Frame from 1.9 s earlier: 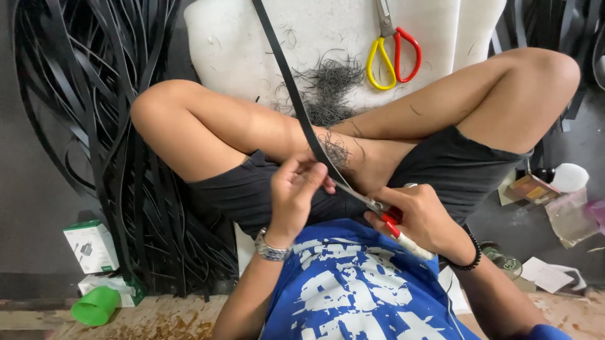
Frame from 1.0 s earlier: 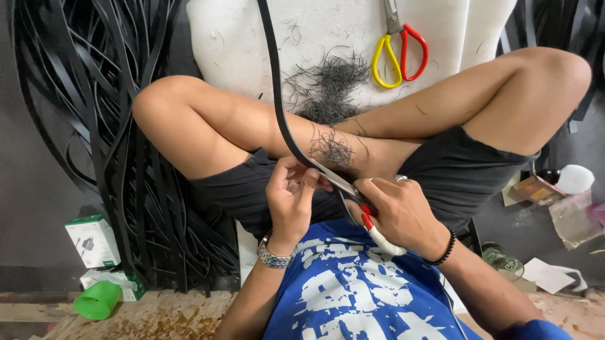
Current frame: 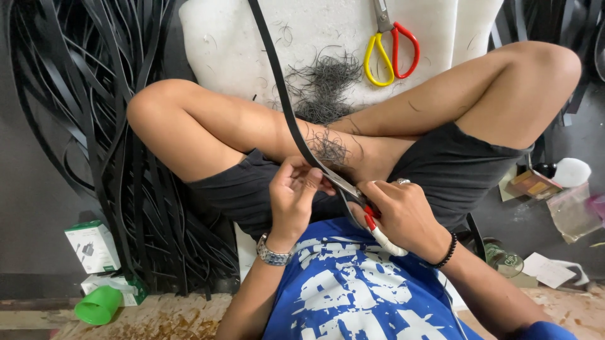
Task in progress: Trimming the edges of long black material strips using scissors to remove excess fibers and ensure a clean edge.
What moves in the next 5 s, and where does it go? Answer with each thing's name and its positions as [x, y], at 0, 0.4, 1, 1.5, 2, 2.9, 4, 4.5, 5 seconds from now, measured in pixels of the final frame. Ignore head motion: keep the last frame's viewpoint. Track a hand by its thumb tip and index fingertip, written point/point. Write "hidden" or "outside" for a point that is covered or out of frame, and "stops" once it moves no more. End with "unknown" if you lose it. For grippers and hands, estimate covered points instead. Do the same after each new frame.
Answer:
long black strip: [313, 162] [313, 163] [317, 166] [317, 166] [320, 170] [331, 177] [332, 188] [337, 188] [344, 202]
left hand: [316, 170]/[318, 164] [319, 170]/[319, 166] [323, 172]/[323, 168] [322, 172]/[323, 168] [326, 175]/[327, 171] [321, 173]/[321, 167] [322, 180]/[322, 175] [326, 177]/[327, 169] [304, 168]/[304, 161]
right hand: [355, 207]/[357, 195] [355, 206]/[359, 197] [363, 207]/[360, 193] [359, 206]/[359, 196] [359, 205]/[362, 197] [351, 205]/[358, 211] [356, 208]/[354, 197] [347, 204]/[353, 208] [348, 208]/[356, 198]

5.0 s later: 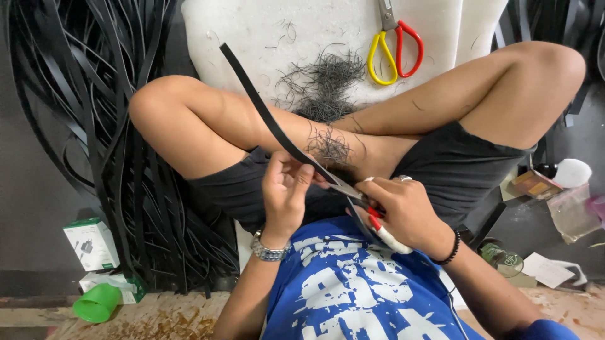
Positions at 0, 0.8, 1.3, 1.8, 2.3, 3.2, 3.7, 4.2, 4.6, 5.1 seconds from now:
scissors with red and white-wrapped handles: [369, 206] [365, 200] [371, 207] [364, 203] [364, 200] [367, 203] [368, 198] [362, 199] [363, 198] [367, 193]
long black strip: [348, 200] [353, 214] [361, 232] [363, 241] [360, 251] [358, 265] [362, 277] [356, 288] [353, 299] [354, 303]
left hand: [309, 165]/[308, 159] [322, 177]/[322, 172] [303, 160]/[302, 149] [311, 168]/[308, 161] [320, 175]/[315, 168] [332, 180]/[325, 164] [298, 161]/[288, 150] [312, 169]/[301, 159] [326, 178]/[319, 168] [337, 183]/[333, 174]
right hand: [352, 206]/[360, 197] [355, 202]/[363, 200] [348, 207]/[359, 212] [353, 203]/[365, 202] [355, 199]/[357, 192] [346, 195]/[350, 197] [349, 197]/[359, 190] [351, 195]/[360, 193] [353, 196]/[360, 192] [354, 191]/[368, 192]

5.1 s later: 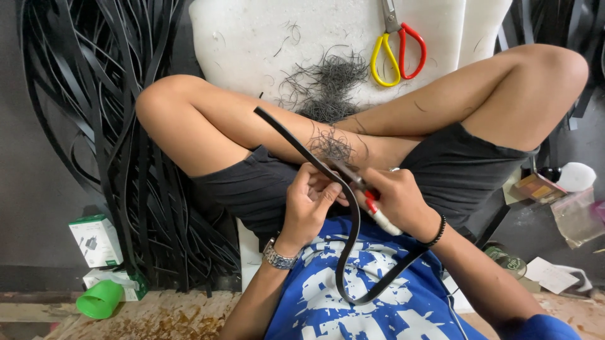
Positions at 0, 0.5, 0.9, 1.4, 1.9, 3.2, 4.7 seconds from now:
long black strip: [354, 301] [354, 304] [351, 307] [347, 315] [346, 316] [342, 313] [342, 312]
left hand: [338, 183]/[334, 174] [306, 160]/[305, 149] [303, 159]/[294, 152] [320, 171]/[314, 161] [338, 181]/[332, 171] [309, 161]/[307, 157] [315, 170]/[317, 166]
right hand: [355, 191]/[369, 192] [347, 198]/[349, 202] [350, 198]/[356, 190] [349, 193]/[358, 189] [354, 190]/[365, 189] [345, 190]/[348, 180] [352, 191]/[356, 183]

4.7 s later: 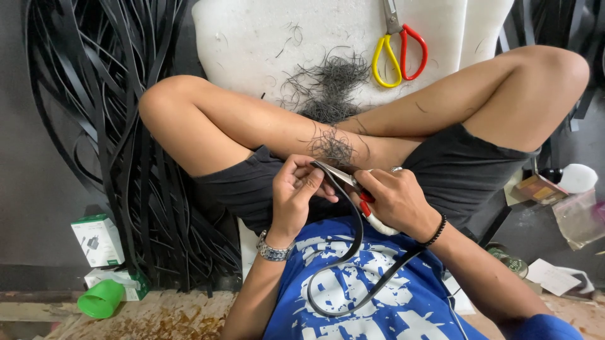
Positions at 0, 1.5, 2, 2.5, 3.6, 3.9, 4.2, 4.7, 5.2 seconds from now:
scissors with red and white-wrapped handles: [362, 195] [453, 159] [453, 159] [453, 159] [464, 149] stops
long black strip: [344, 313] [245, 225] [255, 135] hidden hidden hidden hidden hidden hidden
small clump of black fiber trimmings: [333, 148] [333, 148] [333, 148] [333, 148] [339, 151] [343, 155] [344, 156] hidden hidden
left hand: [317, 171]/[319, 167] [48, 213]/[41, 212] [98, 314]/[103, 311] [142, 298]/[120, 323] [346, 156]/[330, 127] [352, 157]/[346, 139] [349, 150]/[346, 146] [341, 123]/[342, 109] [345, 113]/[347, 92]
right hand: [353, 192]/[358, 184] [452, 234]/[468, 243] unknown

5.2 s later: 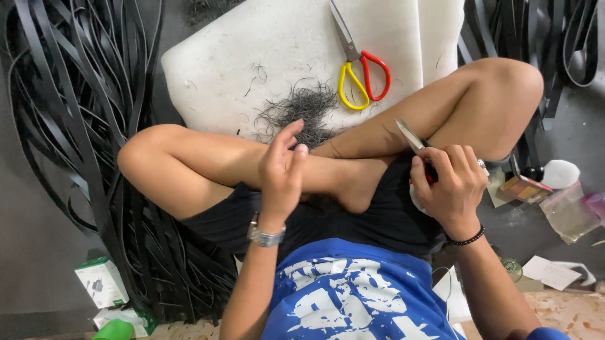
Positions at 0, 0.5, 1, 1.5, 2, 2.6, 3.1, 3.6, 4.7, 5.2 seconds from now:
scissors with red and white-wrapped handles: [428, 164] [429, 165] [433, 172] [451, 158] [520, 66] [543, 80] [538, 75] [522, 94] [468, 174] [473, 175]
long black strip: hidden hidden hidden hidden hidden hidden outside outside [349, 186] [375, 215]
left hand: [306, 147]/[305, 127] [274, 149]/[272, 127] [278, 147]/[279, 137] [284, 146]/[290, 141] [293, 116]/[300, 111] outside outside outside [339, 231]/[353, 227] [346, 297]/[351, 301]
right hand: [420, 154]/[424, 154] [419, 154]/[424, 155] [433, 187]/[443, 170] [459, 175]/[477, 155] [533, 74]/[533, 56] [557, 93]/[550, 52] [559, 85]/[545, 49] [536, 92]/[532, 61] [464, 186]/[477, 175] [372, 141]/[362, 138]

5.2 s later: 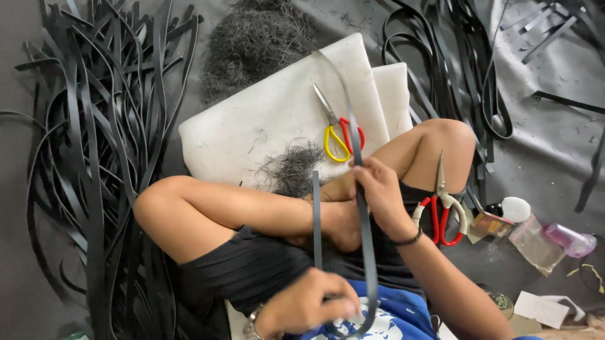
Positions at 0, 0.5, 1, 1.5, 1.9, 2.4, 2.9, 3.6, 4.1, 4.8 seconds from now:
long black strip: [365, 227] [353, 282] [360, 294] [377, 287] [347, 235] [316, 150] [292, 75] [271, 75] [220, 101] [225, 133]
left hand: [348, 302]/[354, 309] [305, 163]/[310, 160] [301, 167]/[312, 165] [300, 164]/[310, 164] [296, 144]/[306, 146] [269, 39]/[283, 45] [253, 32]/[252, 44] [311, 165]/[315, 162] [264, 134]/[265, 125] [312, 214]/[303, 192]
right hand: [354, 169]/[346, 168] [341, 241]/[333, 243] [346, 246]/[344, 255] [340, 243]/[330, 245] [346, 246]/[338, 246] [353, 248]/[345, 256] [330, 195]/[321, 211] [326, 159]/[303, 164] [332, 224]/[318, 231] [332, 230]/[330, 234]

